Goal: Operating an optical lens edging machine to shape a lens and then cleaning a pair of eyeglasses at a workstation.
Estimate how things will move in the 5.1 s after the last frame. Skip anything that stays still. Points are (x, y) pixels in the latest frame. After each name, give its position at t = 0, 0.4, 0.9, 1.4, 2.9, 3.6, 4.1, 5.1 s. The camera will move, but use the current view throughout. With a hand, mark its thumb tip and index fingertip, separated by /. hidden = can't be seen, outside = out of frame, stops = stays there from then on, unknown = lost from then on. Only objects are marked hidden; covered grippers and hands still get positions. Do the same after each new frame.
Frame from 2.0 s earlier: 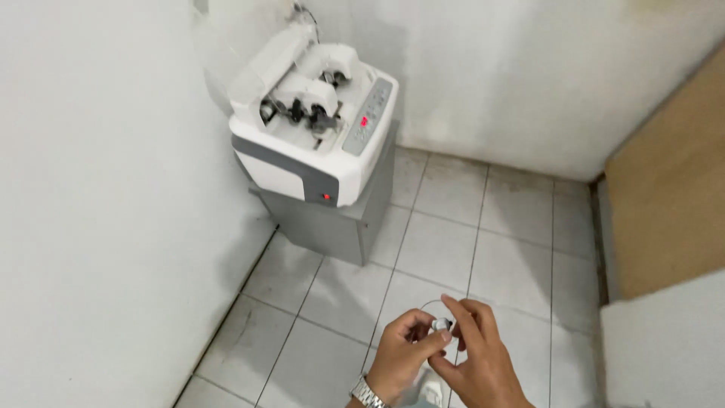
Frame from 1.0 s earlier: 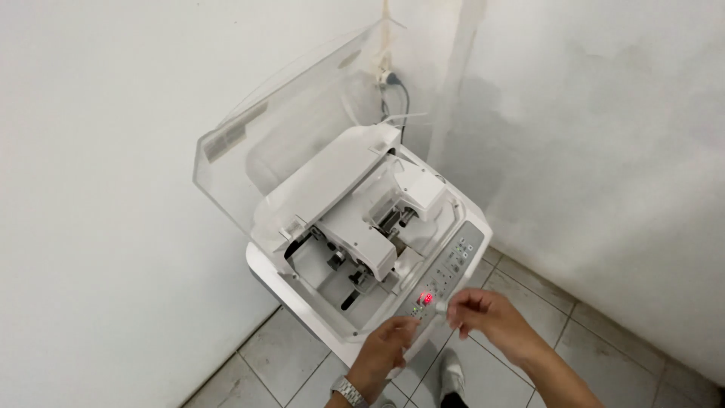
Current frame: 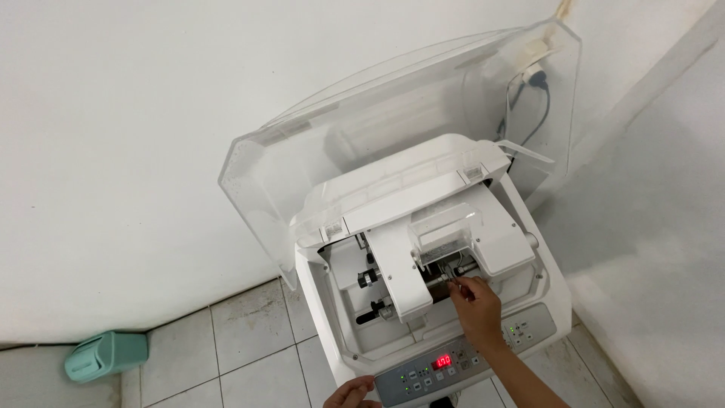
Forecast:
left hand: (361, 384)/(372, 380) (363, 372)/(378, 375) (378, 376)/(377, 372) (433, 369)/(437, 366) (365, 294)/(379, 317) (368, 301)/(368, 299) (363, 297)/(374, 304) (368, 309)/(376, 297)
right hand: (451, 287)/(449, 283) (455, 298)/(450, 277) (525, 349)/(516, 327) (498, 359)/(496, 352) outside (391, 321)/(394, 320) (390, 324)/(394, 323) (384, 321)/(391, 322)

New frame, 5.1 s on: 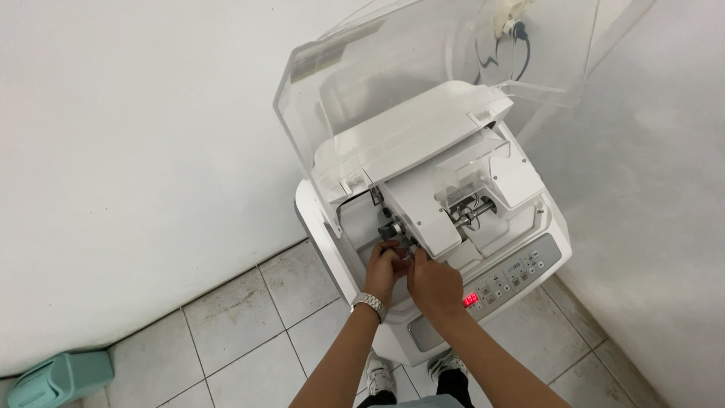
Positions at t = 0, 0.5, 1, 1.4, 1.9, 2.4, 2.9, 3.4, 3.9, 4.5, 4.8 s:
small black clamp knob: (397, 268) (394, 274) (390, 277) (390, 278) (392, 301) hidden hidden hidden (398, 286) (418, 297) (428, 303)
clear lens template with greenish centre: hidden (407, 260) (402, 267) (402, 267) (409, 293) (416, 291) (412, 258) stops
left hand: (398, 256)/(401, 246) (397, 252)/(399, 259) (390, 254)/(399, 263) (391, 254)/(400, 264) (398, 279)/(411, 280) (413, 282)/(419, 290) (405, 280)/(413, 289) (409, 277)/(413, 282) (410, 275)/(414, 269) (423, 298)/(438, 284) (435, 309)/(432, 287)
right hand: (415, 266)/(420, 267) (409, 265)/(413, 271) (414, 260)/(419, 268) (413, 260)/(420, 270) (446, 295)/(441, 277) (428, 291)/(424, 294) (416, 264)/(420, 272) (415, 260)/(424, 271) (420, 276)/(423, 273) (427, 311)/(427, 312) (430, 291)/(442, 312)

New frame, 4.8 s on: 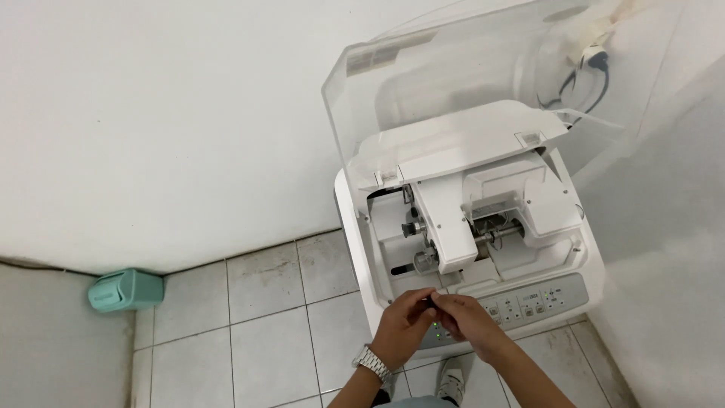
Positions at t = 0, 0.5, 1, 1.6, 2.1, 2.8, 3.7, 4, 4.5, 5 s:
small black clamp knob: (429, 301) (420, 256) (422, 254) (421, 256) (421, 256) (421, 256) (422, 254) (427, 253) hidden hidden
left hand: (433, 307)/(436, 287) (415, 256)/(413, 251) (417, 252)/(416, 248) (399, 250)/(408, 245) (399, 247)/(413, 249) (407, 247)/(415, 245) (427, 256)/(420, 255) (424, 246)/(424, 269) (423, 242)/(422, 269) (462, 223)/(444, 256)
right hand: (435, 291)/(441, 313) (495, 324)/(487, 336) (499, 347)/(490, 358) (499, 345)/(488, 356) (506, 351)/(495, 361) (510, 345)/(503, 348) (533, 306)/(535, 335) (533, 305)/(534, 334) (532, 305)/(534, 335) (562, 235)/(557, 223)

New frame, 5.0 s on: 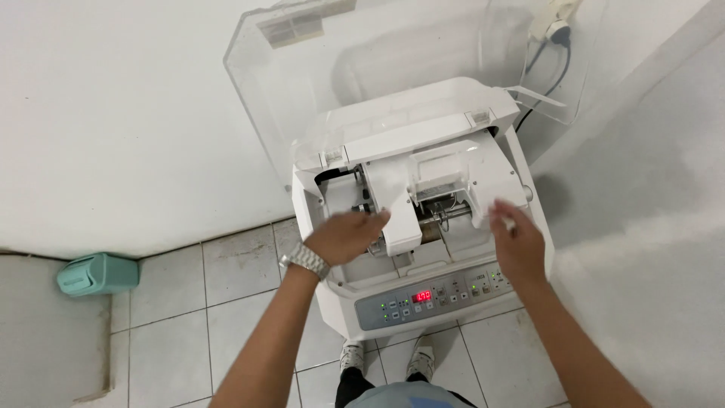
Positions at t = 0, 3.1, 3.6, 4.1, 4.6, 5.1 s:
right hand: (492, 221)/(491, 209) outside outside outside outside outside

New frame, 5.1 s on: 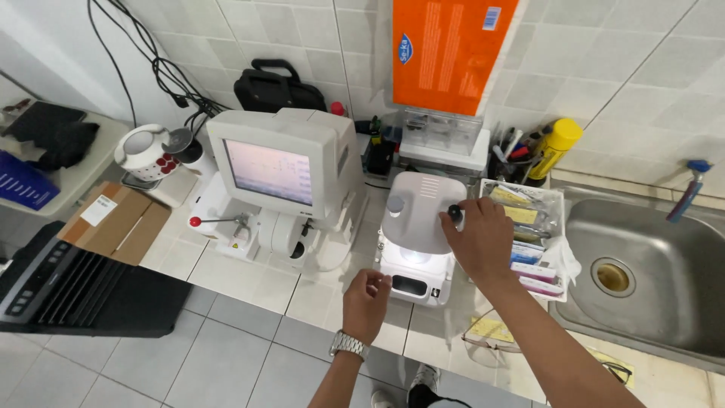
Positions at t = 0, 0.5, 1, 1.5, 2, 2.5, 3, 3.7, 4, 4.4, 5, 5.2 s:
small black lens block: (454, 211) (436, 270) (361, 269) (372, 255) (372, 248) (371, 243) hidden hidden hidden hidden hidden hidden
left hand: (387, 275)/(383, 277) (374, 245)/(362, 245) (355, 266)/(361, 267) (368, 249)/(371, 253) (368, 244)/(370, 246) (366, 242)/(368, 240) (360, 237)/(366, 234) (378, 200)/(376, 199) (385, 199)/(380, 195) (387, 202)/(380, 196) stops
right hand: (443, 212)/(461, 203) (434, 277)/(442, 269) (363, 265)/(365, 272) (375, 252)/(373, 257) (373, 245)/(371, 252) (369, 236)/(369, 251) (379, 199)/(391, 189) (383, 207)/(392, 199) (385, 208)/(390, 203) (386, 208)/(388, 203) (381, 208)/(385, 206) (380, 208)/(384, 206)

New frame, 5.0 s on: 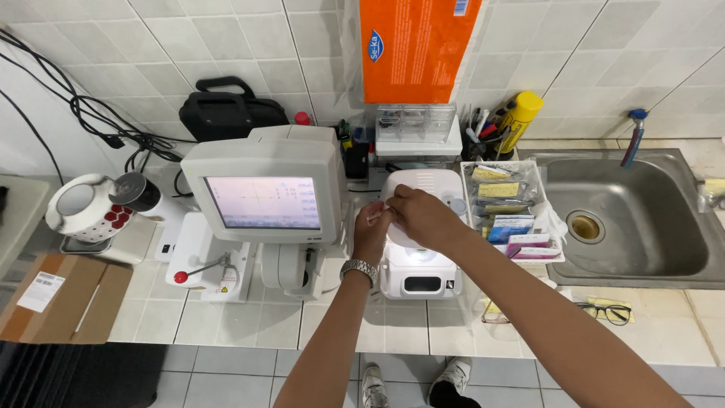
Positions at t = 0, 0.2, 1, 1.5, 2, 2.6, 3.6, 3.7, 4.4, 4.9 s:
small black lens block: hidden hidden hidden hidden hidden hidden (454, 391) (457, 393) (487, 395) (574, 385)
clear uncut lens blank: hidden hidden hidden (378, 267) (379, 266) (387, 272) (459, 382) (462, 384) (483, 388) (555, 377)
left hand: (395, 210)/(382, 202) (395, 209)/(382, 203) (395, 210)/(383, 206) (375, 245)/(381, 259) (383, 250)/(383, 256) (388, 249)/(388, 254) (384, 318)/(372, 308) (387, 327)/(377, 319) (439, 380)/(434, 384) (526, 366)/(524, 373)
right hand: (390, 215)/(391, 212) (390, 216)/(392, 212) (394, 224)/(387, 207) (384, 216)/(392, 202) (404, 275)/(401, 276) (392, 264)/(390, 270) (458, 389)/(456, 386) (462, 395)/(460, 391) (493, 402)/(491, 395) (586, 389)/(578, 370)

